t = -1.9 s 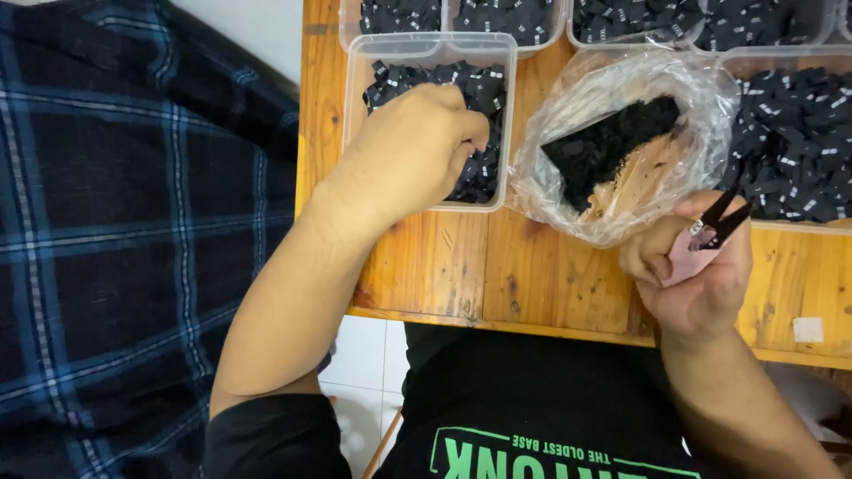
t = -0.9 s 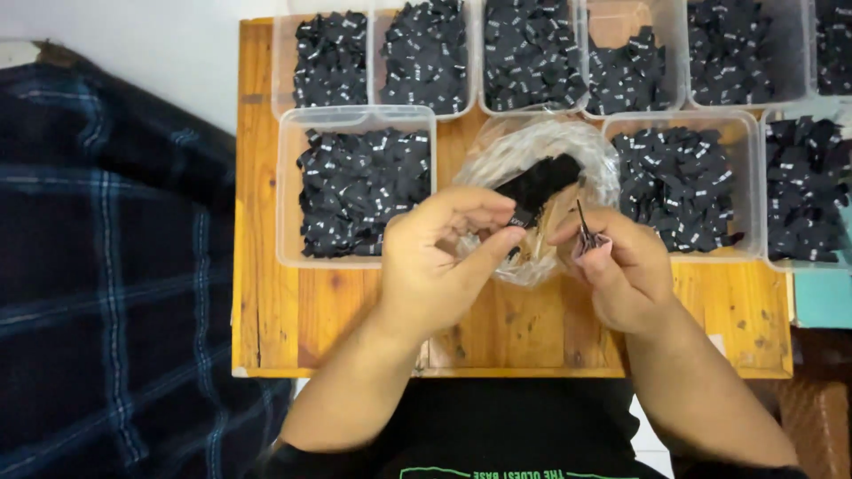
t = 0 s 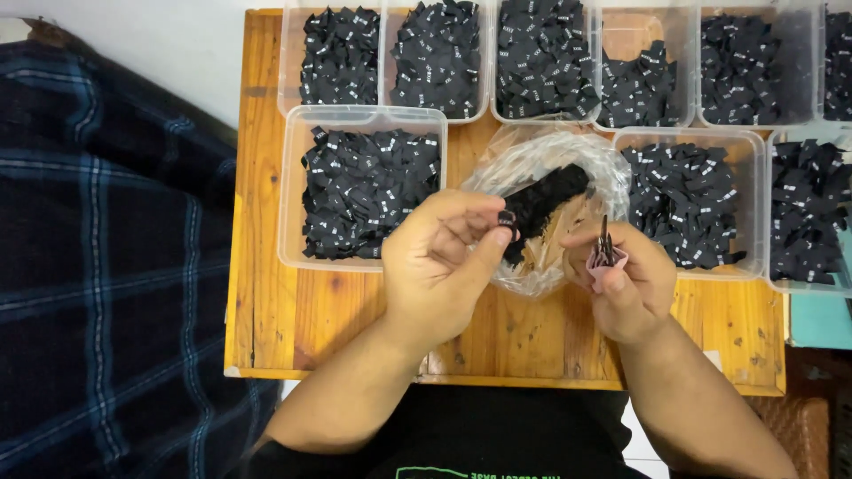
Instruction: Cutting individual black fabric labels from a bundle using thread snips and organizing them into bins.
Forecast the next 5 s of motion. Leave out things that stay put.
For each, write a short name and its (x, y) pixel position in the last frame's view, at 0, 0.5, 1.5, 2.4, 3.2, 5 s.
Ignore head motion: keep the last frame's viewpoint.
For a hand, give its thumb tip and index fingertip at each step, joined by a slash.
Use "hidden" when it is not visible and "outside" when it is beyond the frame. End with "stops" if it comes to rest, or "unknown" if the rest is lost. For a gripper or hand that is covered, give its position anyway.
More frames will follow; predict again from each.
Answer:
small black fabric label: (507, 221) (524, 241) (553, 264) (563, 256) (563, 262) (556, 250)
left hand: (502, 231)/(499, 207) (518, 241)/(517, 228) (548, 260)/(560, 260) (557, 260)/(563, 252) (561, 256)/(572, 245) unknown
right hand: (607, 269)/(567, 245) (582, 265)/(568, 245) (556, 266)/(559, 263) (562, 260)/(565, 258) (563, 256)/(566, 256) (574, 245)/(578, 247)

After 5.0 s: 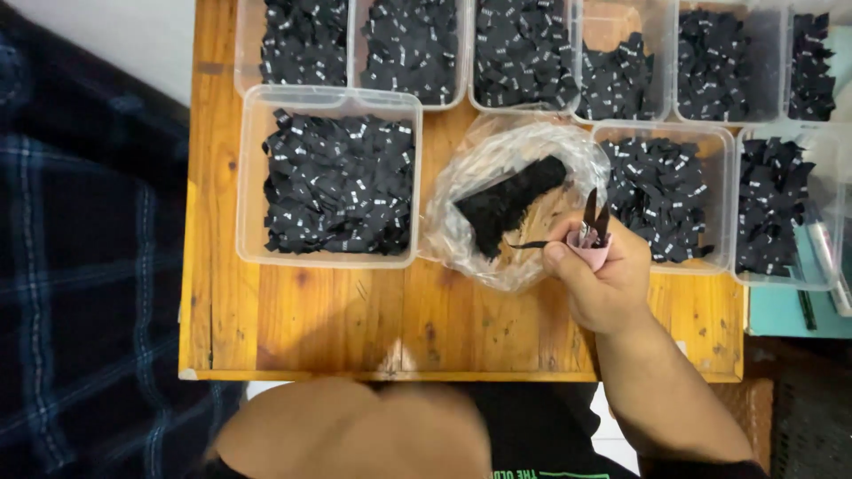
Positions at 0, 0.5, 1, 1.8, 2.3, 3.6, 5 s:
thread snips with pink handle: (590, 237) (590, 241) (595, 240) (617, 245) (615, 251) (572, 258) (576, 254)
small black fabric label: (531, 245) (532, 249) (535, 249) (556, 249) (560, 251) (546, 250) (541, 235)
right hand: (549, 240)/(553, 241) (544, 246)/(550, 242) (552, 249)/(552, 253) (575, 258)/(567, 246) (563, 256)/(566, 251) (558, 272)/(554, 250) (571, 269)/(554, 256)

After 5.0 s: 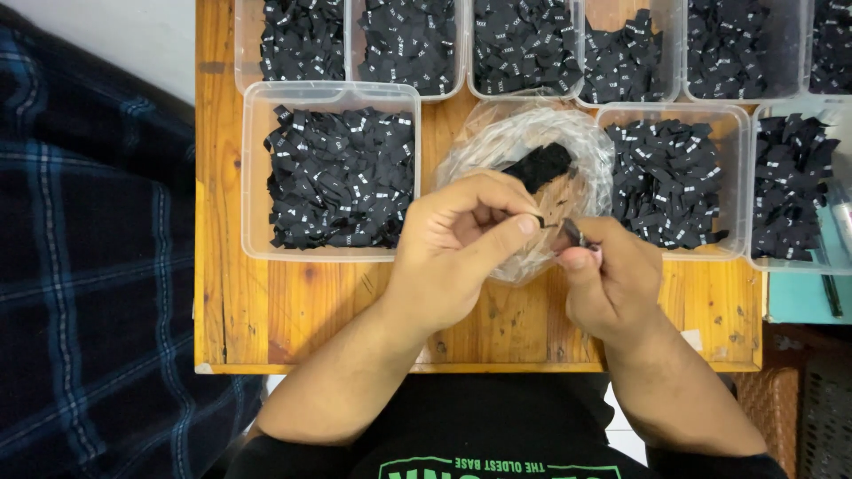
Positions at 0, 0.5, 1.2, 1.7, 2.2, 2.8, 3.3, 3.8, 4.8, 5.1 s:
thread snips with pink handle: (579, 239) (561, 237) (555, 235) (551, 237) (538, 231) (536, 226) (539, 225) (544, 231) (550, 231) (550, 240)
small black fabric label: (539, 220) (521, 200) (522, 206) (518, 206) (509, 199) (513, 193) (516, 192) (521, 195) (521, 198) (533, 212)
left hand: (532, 222)/(534, 219) (520, 208)/(526, 206) (522, 216)/(530, 211) (518, 217)/(530, 213) (509, 214)/(518, 212) (512, 202)/(518, 203) (511, 198)/(516, 202) (518, 204)/(521, 202) (516, 207)/(519, 205) (533, 217)/(531, 212)
right hand: (574, 254)/(557, 242) (559, 252)/(547, 239) (550, 250)/(541, 240) (548, 249)/(538, 243) (538, 234)/(522, 255) (548, 224)/(531, 267) (548, 223)/(529, 269) (552, 235)/(535, 272) (558, 235)/(536, 274) (557, 244)/(536, 274)

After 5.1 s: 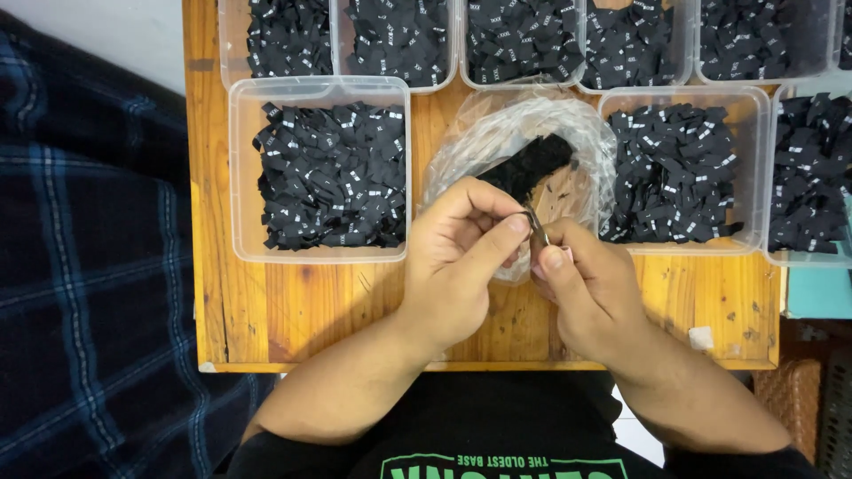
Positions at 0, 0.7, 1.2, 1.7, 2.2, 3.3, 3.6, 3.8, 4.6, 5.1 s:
thread snips with pink handle: (543, 239) (542, 245) (541, 245) (543, 248) (543, 248) (604, 257) (598, 252) (604, 252) (598, 250) (610, 248)
small black fabric label: (522, 213) (519, 223) (517, 222) (521, 230) (521, 231) (566, 258) (557, 247) (541, 230) (557, 246) (554, 247)
left hand: (521, 218)/(520, 212) (521, 228)/(521, 228) (521, 227)/(520, 227) (525, 235)/(524, 232) (526, 239)/(524, 236) (557, 259)/(567, 242) (548, 245)/(564, 232) (543, 239)/(559, 215) (550, 253)/(552, 242) (551, 252)/(567, 235)
right hand: (549, 244)/(529, 274) (547, 253)/(529, 278) (548, 252)/(532, 277) (544, 255)/(531, 276) (547, 257)/(531, 274) (571, 268)/(573, 256) (559, 256)/(574, 243) (558, 254)/(576, 243) (556, 251)/(562, 239) (565, 255)/(570, 247)

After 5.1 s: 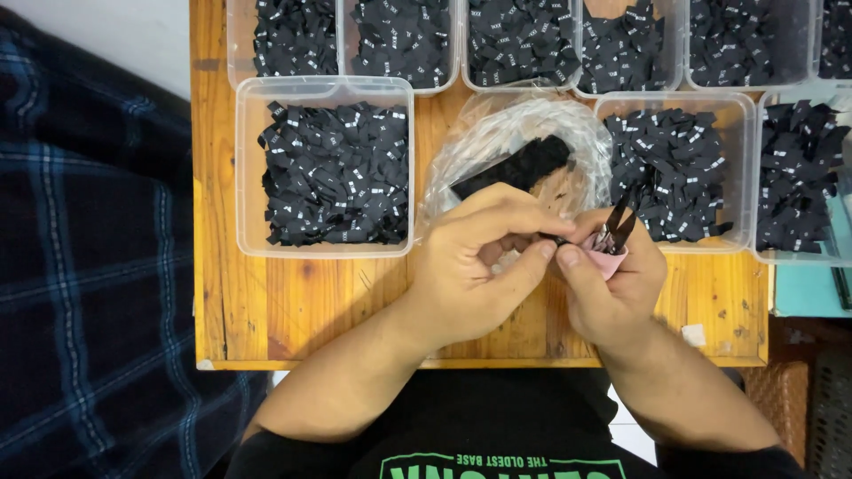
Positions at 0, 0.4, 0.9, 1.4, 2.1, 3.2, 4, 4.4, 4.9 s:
left hand: (553, 242)/(569, 225) (554, 244)/(563, 233) (553, 243)/(560, 234) (552, 243)/(558, 234) (554, 244)/(561, 237) (556, 246)/(565, 240) (554, 242)/(561, 236) (553, 246)/(565, 238) (551, 249)/(567, 242)

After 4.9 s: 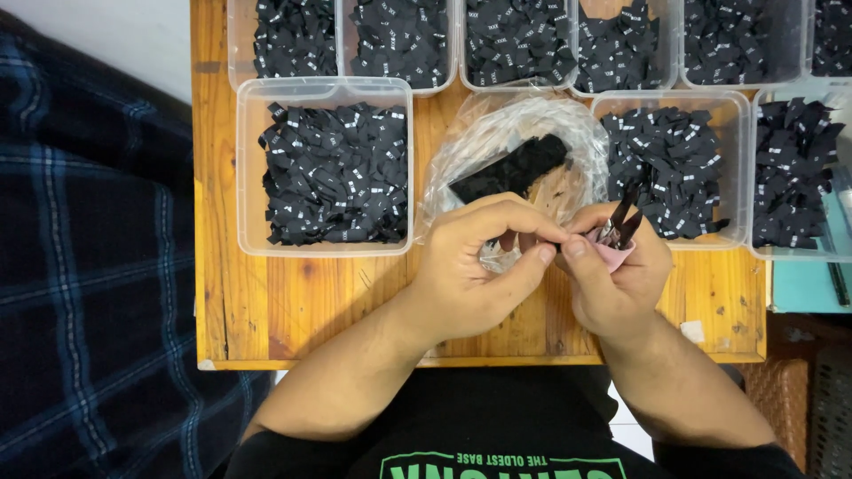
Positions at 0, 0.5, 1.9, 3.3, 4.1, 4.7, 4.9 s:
left hand: (549, 244)/(565, 237) (535, 242)/(565, 236) (563, 258)/(571, 243) (568, 265)/(575, 246) (569, 258)/(568, 247) (562, 250)/(566, 243) (558, 250)/(567, 239)

